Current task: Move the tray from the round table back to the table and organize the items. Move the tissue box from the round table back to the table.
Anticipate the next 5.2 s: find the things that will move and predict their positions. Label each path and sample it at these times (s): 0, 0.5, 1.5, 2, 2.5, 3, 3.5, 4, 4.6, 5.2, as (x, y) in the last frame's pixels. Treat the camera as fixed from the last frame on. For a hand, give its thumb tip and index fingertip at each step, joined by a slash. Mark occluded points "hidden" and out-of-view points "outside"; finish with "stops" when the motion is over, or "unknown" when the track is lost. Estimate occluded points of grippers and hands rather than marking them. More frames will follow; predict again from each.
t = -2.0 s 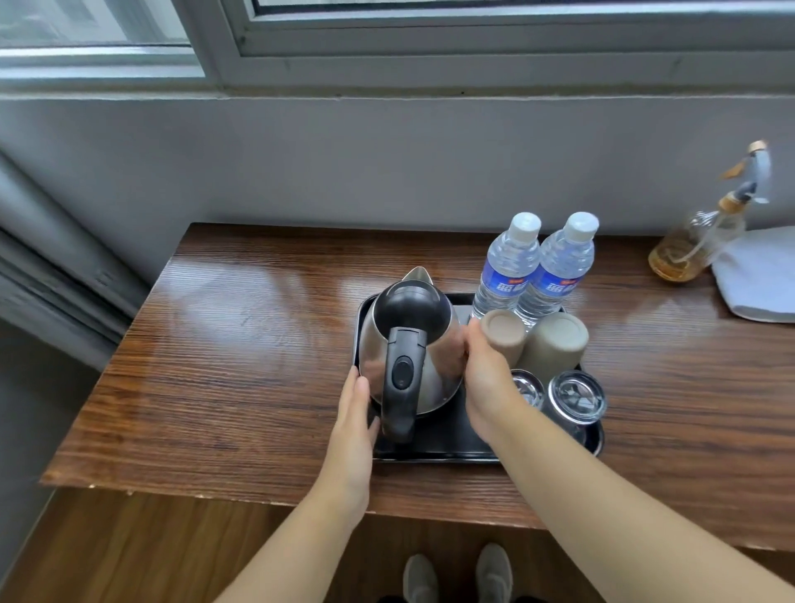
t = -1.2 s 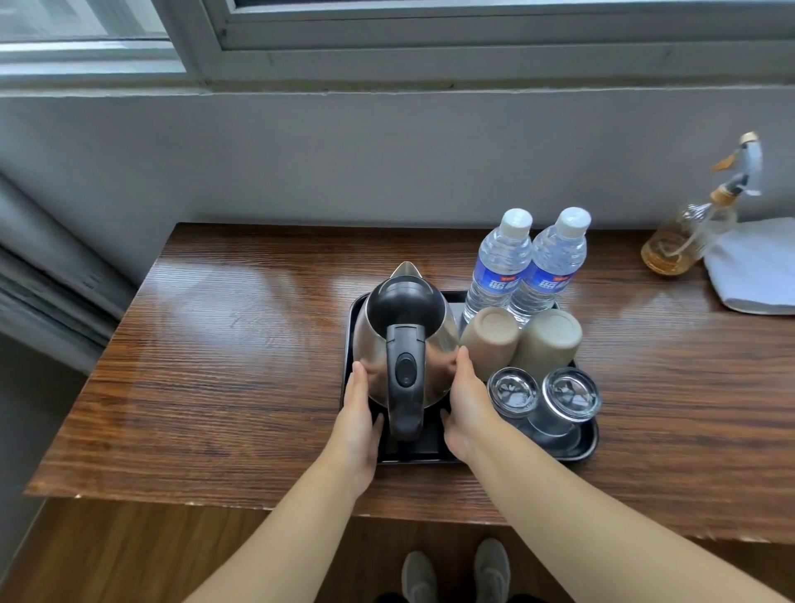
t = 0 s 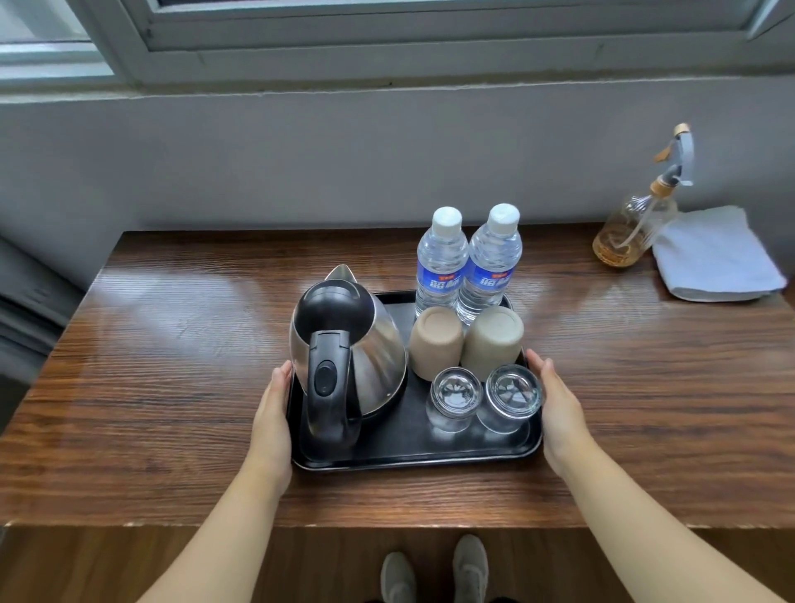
stainless steel electric kettle: (345, 351) (318, 337) (134, 279) (97, 253) (83, 239) (86, 238) (86, 248) stops
black tray with cups and bottles: (414, 387) (386, 374) (207, 317) (178, 299) (170, 289) (181, 289) stops
left hand: (285, 361)/(305, 361) (247, 352)/(277, 349) (58, 292)/(99, 286) (25, 268)/(71, 271) (38, 249)/(62, 248) (52, 261)/(77, 265) (54, 339)/(57, 339) (268, 433)/(278, 434) outside outside
right hand: (544, 359)/(523, 351) (516, 345)/(494, 339) (323, 290)/(321, 293) (279, 269)/(280, 271) (267, 260)/(271, 264) (269, 258)/(276, 266) (311, 325)/(301, 318) (467, 459)/(449, 454) outside outside

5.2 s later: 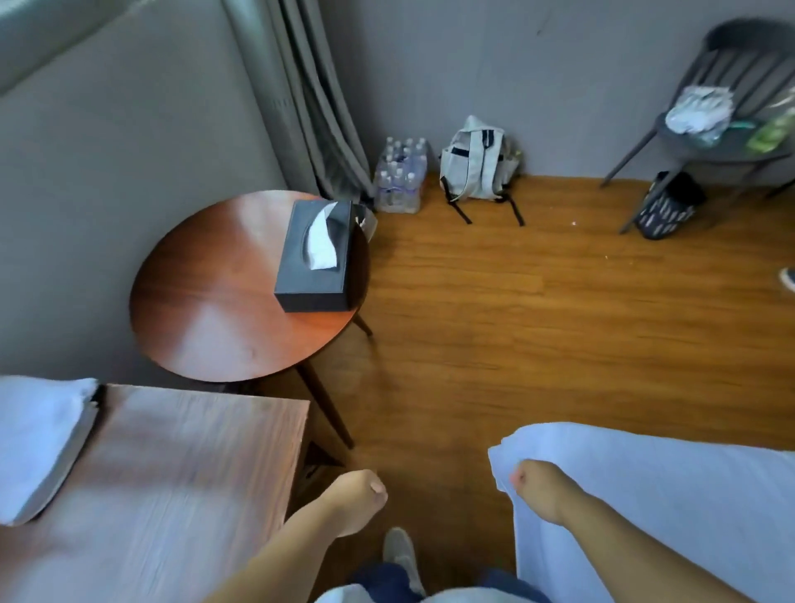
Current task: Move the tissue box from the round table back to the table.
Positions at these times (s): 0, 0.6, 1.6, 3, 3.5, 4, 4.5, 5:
black tissue box: (318, 254) (318, 254) (315, 238) outside outside outside outside outside
left hand: (377, 484)/(380, 485) (260, 236)/(254, 238) (283, 247)/(292, 239) outside unknown
right hand: (518, 478)/(520, 494) (415, 236)/(414, 227) (342, 216)/(340, 208) outside outside outside outside outside

